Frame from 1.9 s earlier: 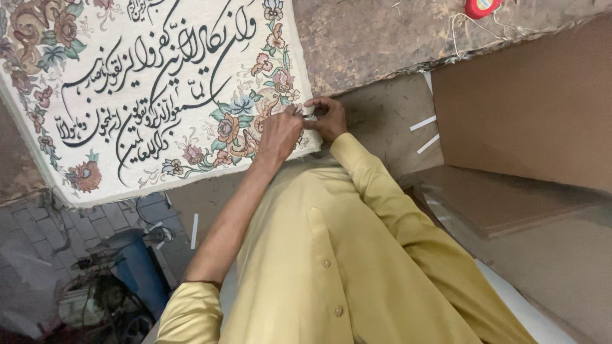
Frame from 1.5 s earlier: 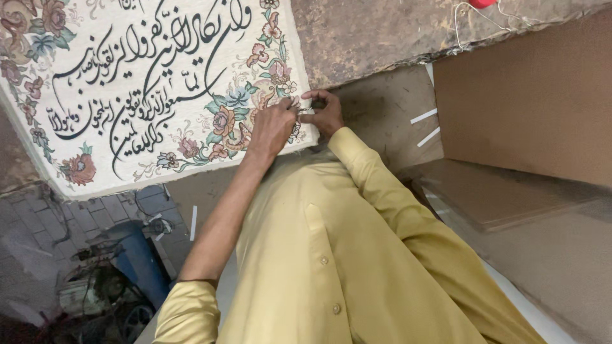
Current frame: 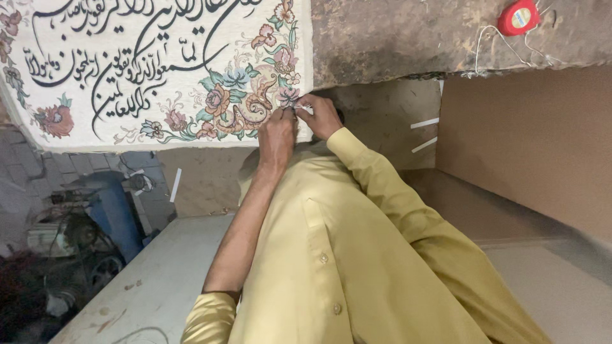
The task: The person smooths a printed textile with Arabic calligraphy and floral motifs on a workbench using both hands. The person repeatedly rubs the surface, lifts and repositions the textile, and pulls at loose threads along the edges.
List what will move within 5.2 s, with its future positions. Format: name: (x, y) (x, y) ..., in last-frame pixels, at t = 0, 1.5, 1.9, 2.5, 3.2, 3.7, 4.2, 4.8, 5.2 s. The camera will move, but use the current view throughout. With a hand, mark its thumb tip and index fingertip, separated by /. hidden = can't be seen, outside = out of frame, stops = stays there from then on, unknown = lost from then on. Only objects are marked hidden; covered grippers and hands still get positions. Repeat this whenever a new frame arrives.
floral textile with Arabic calligraphy: (158, 46) (162, 62) (161, 58) (165, 68) stops
cream fabric edge strip: (305, 110) (304, 107) (302, 123) stops
left hand: (291, 117)/(289, 113) (291, 117)/(293, 116) (292, 122)/(291, 109) (293, 116)/(293, 113) (294, 121)/(292, 118) (291, 128)/(293, 122) (290, 132)/(293, 127) (291, 150)/(294, 133) (290, 147)/(294, 134)
right hand: (296, 110)/(299, 103) (296, 108)/(297, 103) (297, 111)/(291, 99) (303, 111)/(282, 97) stops

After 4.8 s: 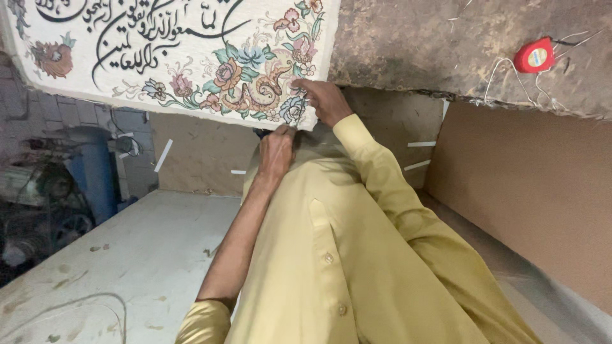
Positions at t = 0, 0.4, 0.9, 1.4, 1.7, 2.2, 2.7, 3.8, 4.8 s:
floral textile with Arabic calligraphy: (180, 31) (178, 30) (180, 37) (181, 44) (180, 37) (170, 6) outside (207, 6) (255, 25)
small metal cutting blade: (294, 125) (295, 126) (296, 129) (297, 129) (294, 141) (262, 136) outside (324, 128) hidden
cream fabric edge strip: (309, 117) (310, 117) (311, 118) (312, 117) (315, 115) (270, 150) outside hidden hidden
cream fabric edge strip: hidden hidden hidden hidden hidden hidden hidden (314, 133) (323, 143)
left hand: (292, 141)/(298, 125) (291, 138)/(298, 126) (291, 138)/(297, 128) (292, 139)/(295, 134) (286, 153)/(289, 146) (263, 149)/(262, 148) outside (317, 125)/(328, 125) (325, 137)/(330, 139)
right hand: (310, 101)/(293, 83) (312, 101)/(293, 84) (310, 101)/(292, 82) (319, 99)/(295, 81) (318, 102)/(300, 81) (272, 131)/(272, 115) (327, 110)/(336, 110) (329, 124)/(332, 120) (328, 132)/(331, 130)

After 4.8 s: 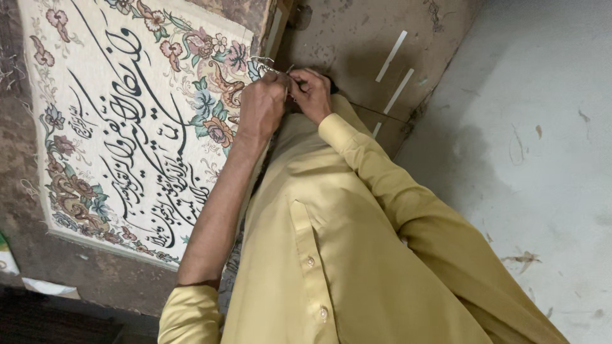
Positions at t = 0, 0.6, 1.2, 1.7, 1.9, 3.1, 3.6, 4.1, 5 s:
floral textile with Arabic calligraphy: (145, 129) (144, 122) (144, 121) (143, 121) (143, 123) (139, 139) (134, 145) (128, 150) (128, 153)
small metal cutting blade: hidden hidden hidden hidden hidden (262, 116) (242, 108) (213, 109) (206, 106)
cream fabric edge strip: (290, 84) (288, 89) (288, 88) (293, 95) (290, 92) (278, 107) (264, 129) hidden hidden
left hand: (279, 81)/(285, 75) (278, 78)/(283, 75) (281, 71)/(284, 70) (285, 81)/(287, 76) (287, 84)/(285, 77) (261, 127)/(266, 116) (228, 116)/(229, 110) (206, 117)/(207, 114) (201, 115)/(202, 110)
right hand: (285, 74)/(284, 70) (287, 77)/(287, 69) (287, 76)/(287, 68) (290, 73)/(288, 66) (288, 76)/(288, 75) (286, 74)/(285, 77) (269, 106)/(278, 65) (262, 140)/(256, 93) (258, 118)/(263, 70)

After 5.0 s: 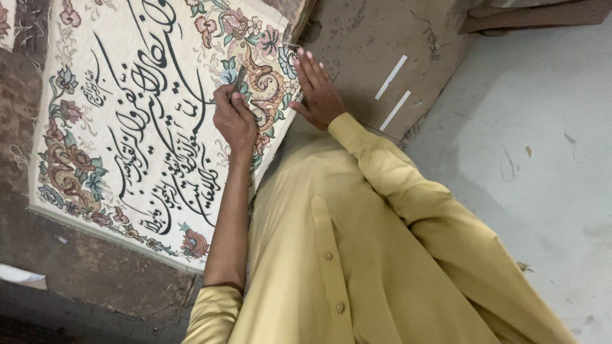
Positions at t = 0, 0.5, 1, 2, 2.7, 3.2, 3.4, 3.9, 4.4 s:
floral textile with Arabic calligraphy: (155, 115) (157, 119) (158, 118) (162, 117) (156, 121) (152, 129) (148, 133) (137, 138) (140, 132)
small metal cutting blade: (238, 81) (276, 92) (290, 102) hidden hidden (213, 143) stops
cream fabric edge strip: hidden (295, 107) (298, 106) (302, 106) (292, 122) hidden hidden hidden hidden
left hand: (232, 90)/(233, 85) (263, 100)/(264, 94) (281, 113)/(287, 101) (282, 119)/(286, 114) (264, 155)/(266, 143) (207, 154)/(207, 147) (207, 158)/(207, 152) stops
right hand: (283, 103)/(296, 56) (287, 101)/(288, 91) (291, 103)/(298, 99) (296, 103)/(300, 100) (303, 104)/(307, 100) (254, 169)/(240, 138) (258, 158)/(247, 117) (266, 87)/(279, 39) (269, 61)/(293, 9)

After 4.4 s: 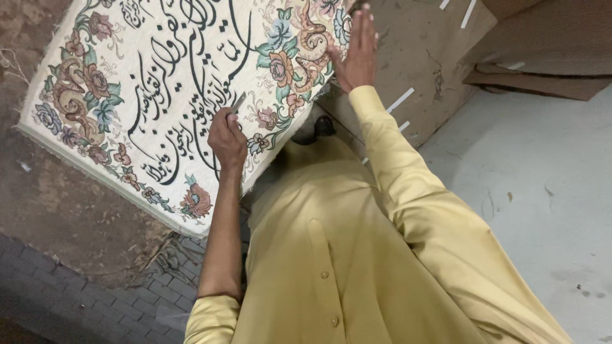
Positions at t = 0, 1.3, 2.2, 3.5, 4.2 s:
floral textile with Arabic calligraphy: (184, 65) (183, 73) (188, 69) (174, 92) (177, 93)
cream fabric edge strip: hidden (313, 112) (307, 117) (276, 150) (290, 143)
left hand: (229, 114)/(230, 110) (299, 111)/(303, 108) (287, 125)/(290, 126) (262, 155)/(270, 145) (270, 150)/(273, 147)
right hand: (323, 40)/outside (310, 111)/(312, 105) (312, 111)/(315, 106) (275, 145)/(276, 144) (280, 145)/(282, 137)

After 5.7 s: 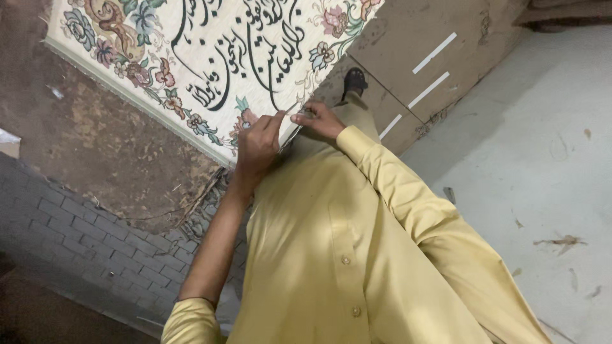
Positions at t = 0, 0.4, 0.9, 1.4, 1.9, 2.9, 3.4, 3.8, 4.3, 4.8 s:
floral textile with Arabic calligraphy: (215, 33) (208, 46) (212, 40) (213, 55) (218, 51) (225, 85) (226, 88) (222, 86) (227, 83) (230, 90)
small metal cutting blade: (293, 108) (295, 114) hidden hidden hidden hidden hidden hidden (260, 164) (243, 185)
cream fabric edge strip: (295, 122) (297, 122) (301, 116) (299, 120) (297, 122) (273, 153) (280, 150) (273, 153) (273, 157) (282, 168)
left hand: (273, 122)/(282, 110) (278, 130)/(289, 115) (283, 127)/(292, 114) (281, 129)/(285, 125) (267, 149)/(270, 145) (250, 166)/(258, 155) (268, 159)/(267, 153) (254, 166)/(258, 162) (243, 171)/(249, 165) (229, 191)/(232, 186)
right hand: (294, 118)/(295, 111) (297, 118)/(301, 115) (297, 119)/(307, 116) (297, 117)/(302, 113) (303, 115)/(309, 109) (265, 153)/(268, 150) (274, 151)/(272, 144) (274, 153)/(276, 152) (279, 155)/(282, 156) (291, 161)/(291, 155)

